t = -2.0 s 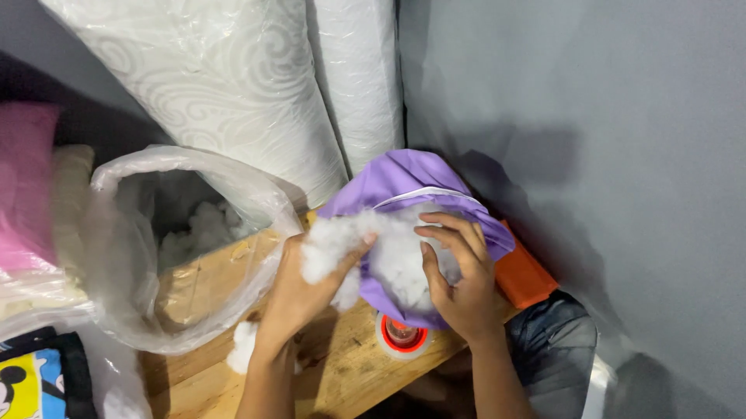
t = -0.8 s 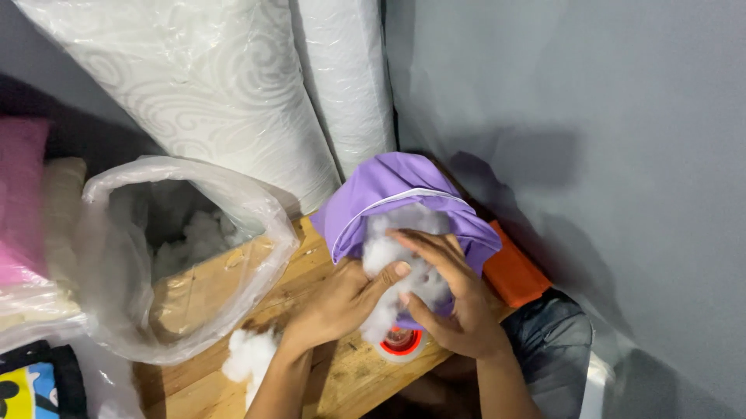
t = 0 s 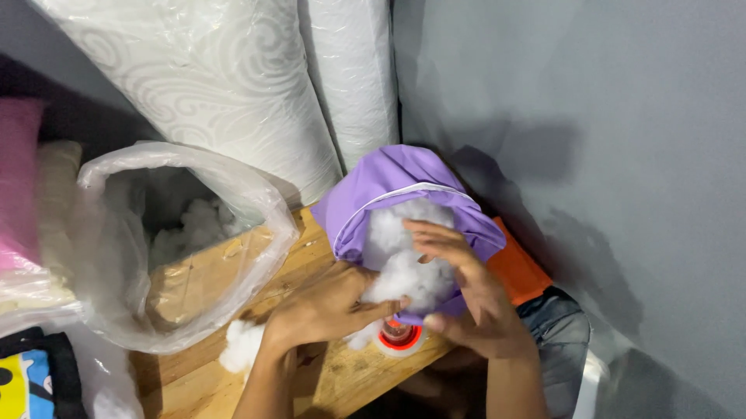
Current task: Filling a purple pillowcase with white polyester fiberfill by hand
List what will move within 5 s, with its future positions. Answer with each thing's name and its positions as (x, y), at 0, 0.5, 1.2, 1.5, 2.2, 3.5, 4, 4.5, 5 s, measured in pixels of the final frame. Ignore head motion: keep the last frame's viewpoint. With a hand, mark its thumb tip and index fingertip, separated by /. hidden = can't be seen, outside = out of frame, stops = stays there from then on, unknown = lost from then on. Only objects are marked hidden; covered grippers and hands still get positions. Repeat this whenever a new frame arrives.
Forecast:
handful of white fiberfill: (394, 291) (381, 303) (380, 282) (393, 278) (312, 261) (402, 253) (407, 254) (390, 250) (390, 250)
left hand: (406, 308)/(357, 314) (387, 320)/(354, 321) (387, 262)/(392, 265) (417, 274)/(413, 250) (334, 230)/(335, 225) (416, 256)/(416, 228) (415, 272)/(416, 236) (410, 265)/(411, 237) (414, 264)/(410, 239)
right hand: (428, 310)/(416, 252) (505, 222)/(516, 215) (436, 249)/(432, 244) (409, 298)/(415, 250) (441, 253)/(450, 247) (412, 279)/(429, 264) (408, 274)/(423, 243) (411, 262)/(418, 250) (418, 260)/(419, 254)

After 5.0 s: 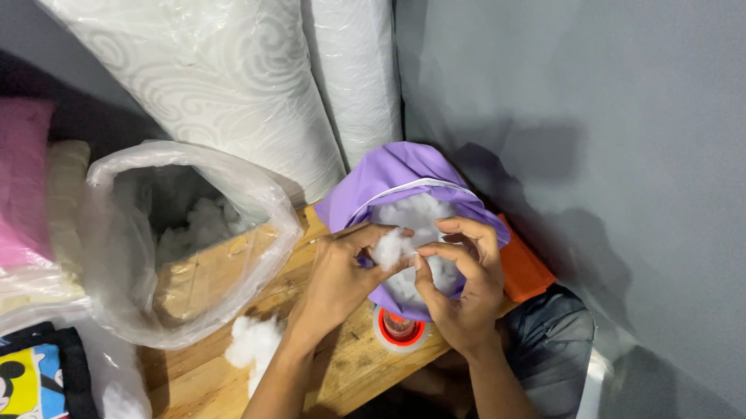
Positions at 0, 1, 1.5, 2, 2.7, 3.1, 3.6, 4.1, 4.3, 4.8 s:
handful of white fiberfill: (392, 248) (378, 243) (391, 251) (393, 255) (390, 254) (381, 249) (372, 236) (370, 241) (377, 248) (296, 211)
left hand: (416, 262)/(411, 237) (404, 255)/(397, 238) (417, 266)/(410, 244) (417, 264)/(405, 248) (413, 262)/(400, 244) (404, 258)/(389, 240) (397, 251)/(392, 228) (390, 253)/(393, 239) (397, 260)/(396, 243) (312, 196)/(311, 187)
right hand: (420, 258)/(421, 252) (526, 354)/(523, 346) (474, 350)/(472, 344) (431, 268)/(433, 261) (434, 265)/(434, 261) (481, 270)/(483, 270) (484, 388)/(484, 387) (451, 330)/(455, 305) (406, 294)/(415, 250) (464, 233)/(483, 228)

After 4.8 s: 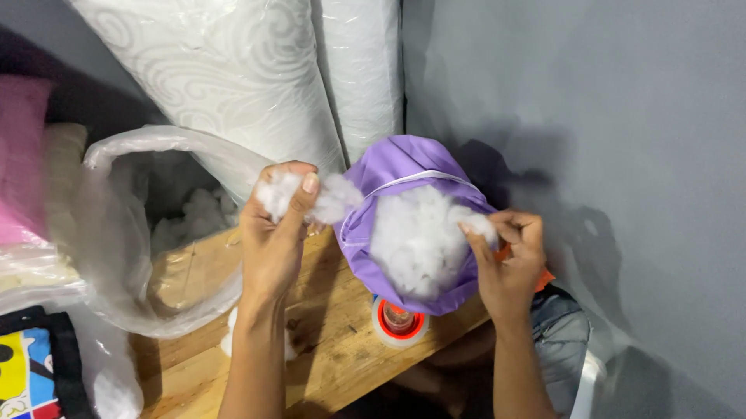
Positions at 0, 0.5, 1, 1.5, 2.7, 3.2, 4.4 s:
handful of white fiberfill: (301, 194) (363, 213) (347, 195) (423, 252) hidden hidden hidden
left hand: (317, 180)/(317, 171) (392, 220)/(388, 188) (373, 191)/(386, 193) (426, 264)/(432, 240) (386, 202)/(373, 196) (383, 196)/(377, 196) (389, 222)/(380, 185)
right hand: (467, 224)/(485, 219) (438, 226)/(430, 211) (473, 222)/(475, 215) (448, 238)/(436, 218) (399, 240)/(411, 223) (359, 218)/(360, 214) (388, 197)/(385, 195)

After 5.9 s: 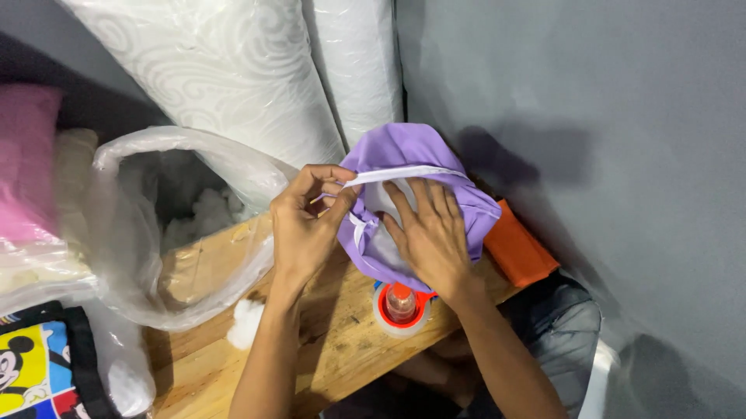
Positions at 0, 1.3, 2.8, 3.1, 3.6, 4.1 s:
small white fiberfill clump: (246, 324) (246, 324) (273, 338) (300, 328) (317, 323) (318, 305)
left hand: (355, 192)/(351, 176) (357, 198)/(350, 178) (271, 346)/(260, 319) (286, 338)/(280, 320) (255, 328)/(243, 321) (392, 212)/(395, 210)
right hand: (386, 216)/(386, 186) (386, 241)/(382, 233) (304, 366)/(304, 322) (302, 342)/(294, 311) (316, 328)/(319, 306) (342, 320)/(358, 308)

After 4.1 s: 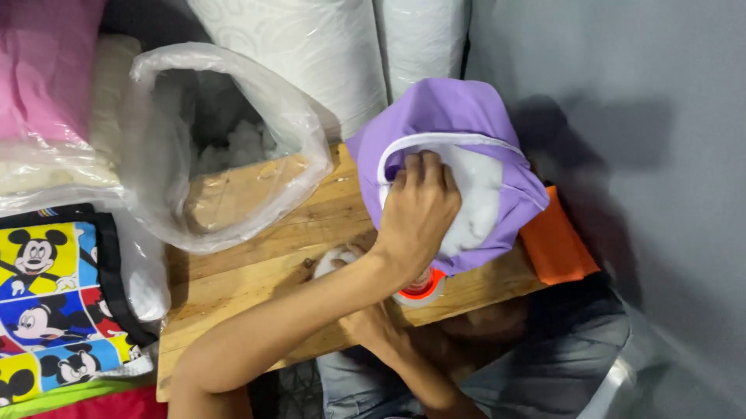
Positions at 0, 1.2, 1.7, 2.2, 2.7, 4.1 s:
small white fiberfill clump: (335, 263) (335, 286) (334, 287) (340, 292) (353, 307) (353, 307)
left hand: (430, 185)/(433, 183) (326, 298)/(315, 244) (298, 279)/(301, 251) (261, 254)/(271, 254) (305, 277)/(318, 273) (453, 225)/(456, 211)
right hand: (355, 283)/(373, 275) (342, 296)/(341, 258) (349, 286)/(342, 262) (344, 292)/(344, 263) (334, 311)/(348, 283) (455, 221)/(458, 192)

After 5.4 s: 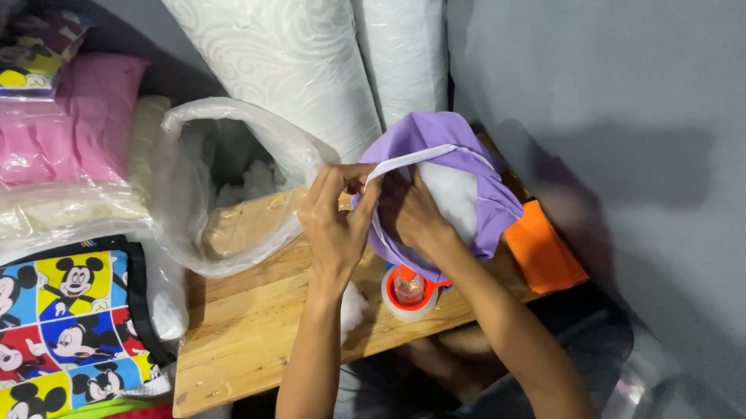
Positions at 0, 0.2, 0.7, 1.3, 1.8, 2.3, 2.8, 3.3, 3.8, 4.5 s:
left hand: (373, 172)/(371, 172) (369, 170)/(367, 168) (371, 173)/(368, 172) (331, 233)/(317, 212) (359, 266)/(343, 248) (391, 241)/(356, 224) (382, 242)/(351, 226) (382, 233)/(365, 220) (395, 218)/(394, 204) (391, 210)/(388, 207)
right hand: (377, 209)/(371, 193) (378, 208)/(372, 196) (395, 219)/(396, 212) (463, 243)/(460, 228) (410, 235)/(409, 232) (392, 221)/(400, 209) (396, 217)/(401, 213) (403, 211)/(400, 210) (406, 206)/(401, 207) (411, 213)/(410, 211)

